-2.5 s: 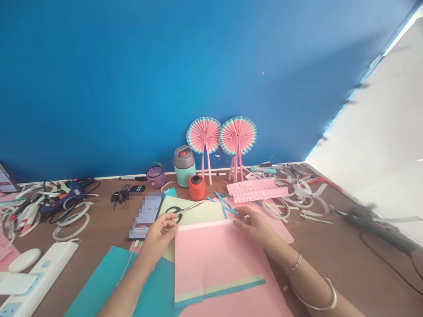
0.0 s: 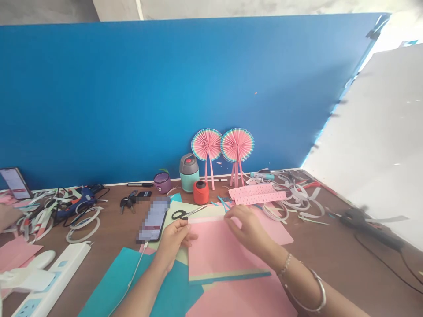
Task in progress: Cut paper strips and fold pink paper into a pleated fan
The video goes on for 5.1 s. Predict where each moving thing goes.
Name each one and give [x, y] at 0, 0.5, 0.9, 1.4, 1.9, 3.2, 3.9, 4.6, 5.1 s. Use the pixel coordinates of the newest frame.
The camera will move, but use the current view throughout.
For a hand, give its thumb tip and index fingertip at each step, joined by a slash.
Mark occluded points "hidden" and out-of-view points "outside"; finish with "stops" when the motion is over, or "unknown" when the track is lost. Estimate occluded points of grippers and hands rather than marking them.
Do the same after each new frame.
long white tape strip: [207, 220] [227, 215] [226, 215] [226, 215] [226, 215] [227, 216] [226, 214] [197, 221] hidden
right hand: [229, 218]/[227, 222] [198, 222]/[195, 228] [198, 225]/[194, 230] [198, 226]/[195, 231] [198, 226]/[196, 232] [197, 228]/[196, 232] [198, 228]/[197, 235] [200, 225]/[193, 222] [198, 227]/[197, 229]

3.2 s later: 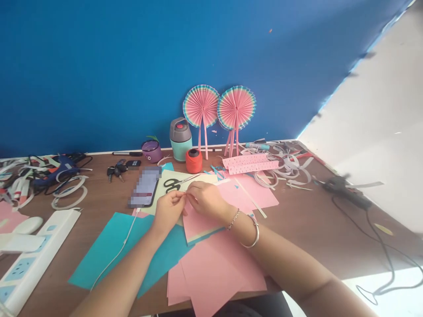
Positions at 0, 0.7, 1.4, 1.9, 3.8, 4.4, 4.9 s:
pink paper sheet with striped border: [213, 211] [213, 211] [213, 209] [214, 209] [217, 226] [220, 225] [220, 225]
blue paper strip: hidden hidden hidden hidden [222, 176] [203, 198] [207, 194]
long white tape strip: [219, 182] [219, 181] [189, 187] hidden hidden hidden hidden
left hand: [189, 195]/[188, 198] [188, 195]/[189, 198] [187, 194]/[186, 197] [188, 195]/[187, 198] [186, 205]/[181, 206] [193, 209]/[199, 187] [186, 196]/[187, 201]
right hand: [189, 194]/[188, 197] [190, 194]/[189, 199] [192, 191]/[185, 188] [190, 192]/[189, 194] [238, 182]/[240, 188] [223, 199]/[215, 201] [233, 189]/[229, 193]

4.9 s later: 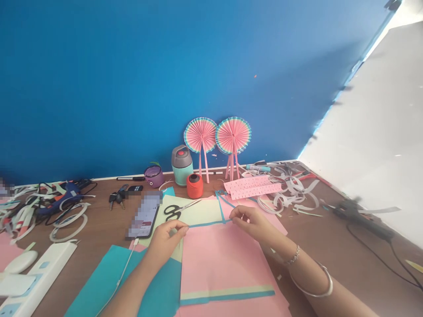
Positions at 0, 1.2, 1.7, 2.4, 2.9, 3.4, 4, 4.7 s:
right hand: [235, 218]/[231, 222] [230, 220]/[227, 223] [229, 220]/[225, 219] stops

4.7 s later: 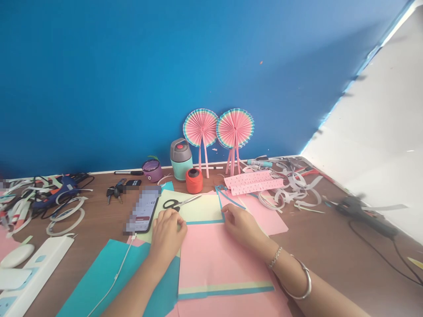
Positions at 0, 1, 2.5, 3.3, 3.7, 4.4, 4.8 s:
pink paper sheet with striped border: [222, 257] [222, 256] [222, 261] [217, 257] [216, 258] [213, 259] [214, 261]
left hand: [180, 223]/[181, 228] [170, 223]/[181, 216] [197, 245]/[206, 229] [199, 245]/[207, 239] [201, 251]/[211, 251] [200, 253]/[207, 255] [208, 266]/[219, 252]
right hand: [232, 218]/[223, 213] [237, 223]/[225, 213] [255, 204]/[251, 207] [265, 202]/[260, 204] [274, 196]/[267, 192] [255, 198]/[254, 201] [254, 210]/[250, 210]

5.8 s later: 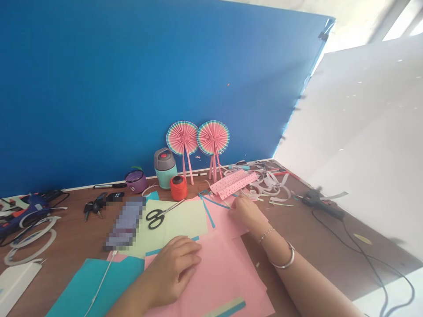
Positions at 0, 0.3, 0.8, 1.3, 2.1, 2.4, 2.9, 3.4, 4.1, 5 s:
short white tape piece: hidden hidden [211, 226] [203, 235] [203, 237] [203, 236] [203, 236] [203, 236] stops
left hand: [194, 265]/[204, 268] [194, 266]/[203, 268] [193, 265]/[202, 268] [192, 264]/[199, 271] [189, 261]/[195, 269] [189, 261]/[195, 271] [189, 261]/[195, 271] [189, 262]/[194, 269] [192, 263]/[194, 271] [194, 265]/[197, 271]
right hand: [239, 212]/[235, 213] [240, 207]/[237, 209] [221, 225]/[215, 223] [211, 229]/[207, 228] [210, 232]/[206, 231] [210, 231]/[206, 231] [210, 232]/[206, 231] [211, 233]/[207, 231] [212, 234]/[207, 231] [220, 234]/[213, 231]

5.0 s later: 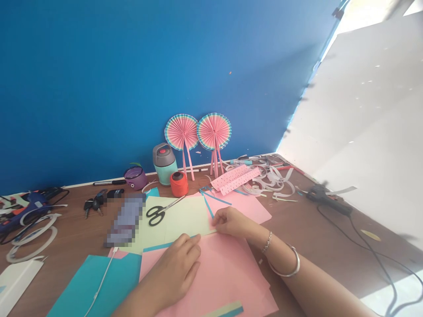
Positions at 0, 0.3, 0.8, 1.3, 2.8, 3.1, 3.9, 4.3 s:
pink paper sheet with striped border: [195, 282] [195, 282] [195, 282] [196, 279] [196, 269] stops
short white tape piece: [208, 233] [209, 234] [208, 234] [204, 228] [205, 222] [206, 220] hidden hidden
left hand: [195, 262]/[199, 268] [195, 262]/[199, 267] [196, 261]/[199, 267] [192, 259]/[200, 252] [185, 235]/[185, 244] [184, 234]/[184, 244] [184, 234]/[185, 236] [187, 236]/[189, 238]
right hand: [222, 230]/[215, 227] [224, 230]/[217, 226] [226, 230]/[217, 229] [221, 225]/[213, 226] [221, 215]/[218, 220] [220, 212]/[218, 215] [232, 199]/[226, 200] [219, 208]/[223, 219]

